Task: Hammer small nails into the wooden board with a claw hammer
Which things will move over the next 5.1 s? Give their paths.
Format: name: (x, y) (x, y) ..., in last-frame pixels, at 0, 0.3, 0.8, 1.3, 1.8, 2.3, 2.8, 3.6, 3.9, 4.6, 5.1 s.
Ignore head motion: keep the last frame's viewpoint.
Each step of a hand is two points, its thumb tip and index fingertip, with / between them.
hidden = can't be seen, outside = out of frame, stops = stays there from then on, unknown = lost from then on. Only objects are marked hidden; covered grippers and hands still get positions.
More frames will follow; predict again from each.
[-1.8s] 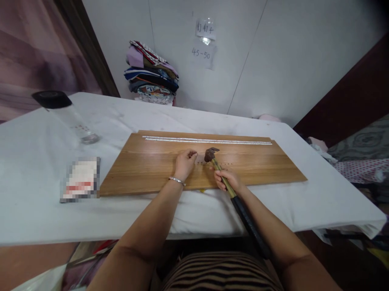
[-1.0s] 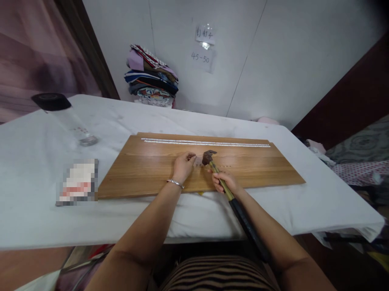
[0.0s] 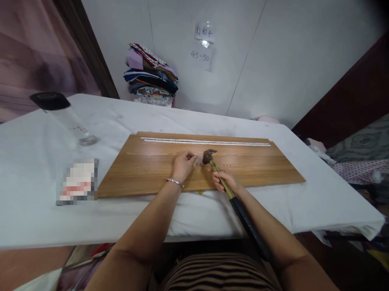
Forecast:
claw hammer with yellow and black handle: (230, 195) (228, 193) (229, 195) (230, 194) (229, 194) (230, 194) (230, 194) (234, 189) (235, 188) (233, 191) (233, 192)

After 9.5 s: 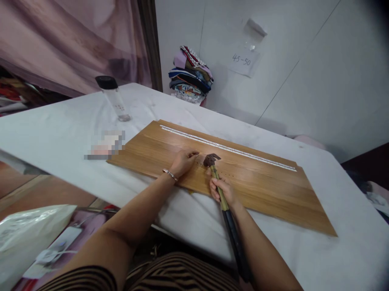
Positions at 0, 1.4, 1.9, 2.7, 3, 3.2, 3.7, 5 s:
left hand: (197, 155)/(200, 154) (198, 156)/(199, 157) (199, 157)/(198, 158) (198, 156)/(200, 156) (197, 155)/(200, 154) (198, 155)/(200, 155) (208, 161)/(206, 163) (209, 165)/(208, 167)
right hand: (213, 179)/(209, 175) (212, 179)/(208, 175) (213, 179)/(209, 175) (213, 179)/(209, 174) (213, 179)/(209, 174) (218, 177)/(213, 171) (226, 174)/(221, 169) (221, 177)/(215, 171)

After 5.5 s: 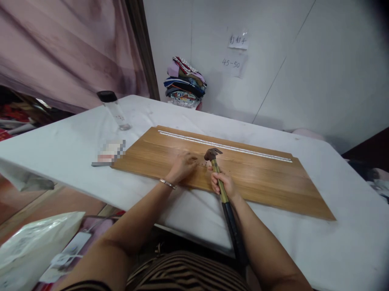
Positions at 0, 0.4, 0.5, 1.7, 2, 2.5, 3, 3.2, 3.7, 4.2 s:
left hand: (198, 161)/(197, 160) (184, 155)/(185, 155) (183, 155)/(185, 155) (183, 156)/(185, 158) (183, 156)/(184, 158) (185, 156)/(186, 158) (185, 156)/(186, 159) (185, 156)/(186, 159) (185, 156)/(186, 159) (181, 155)/(184, 156)

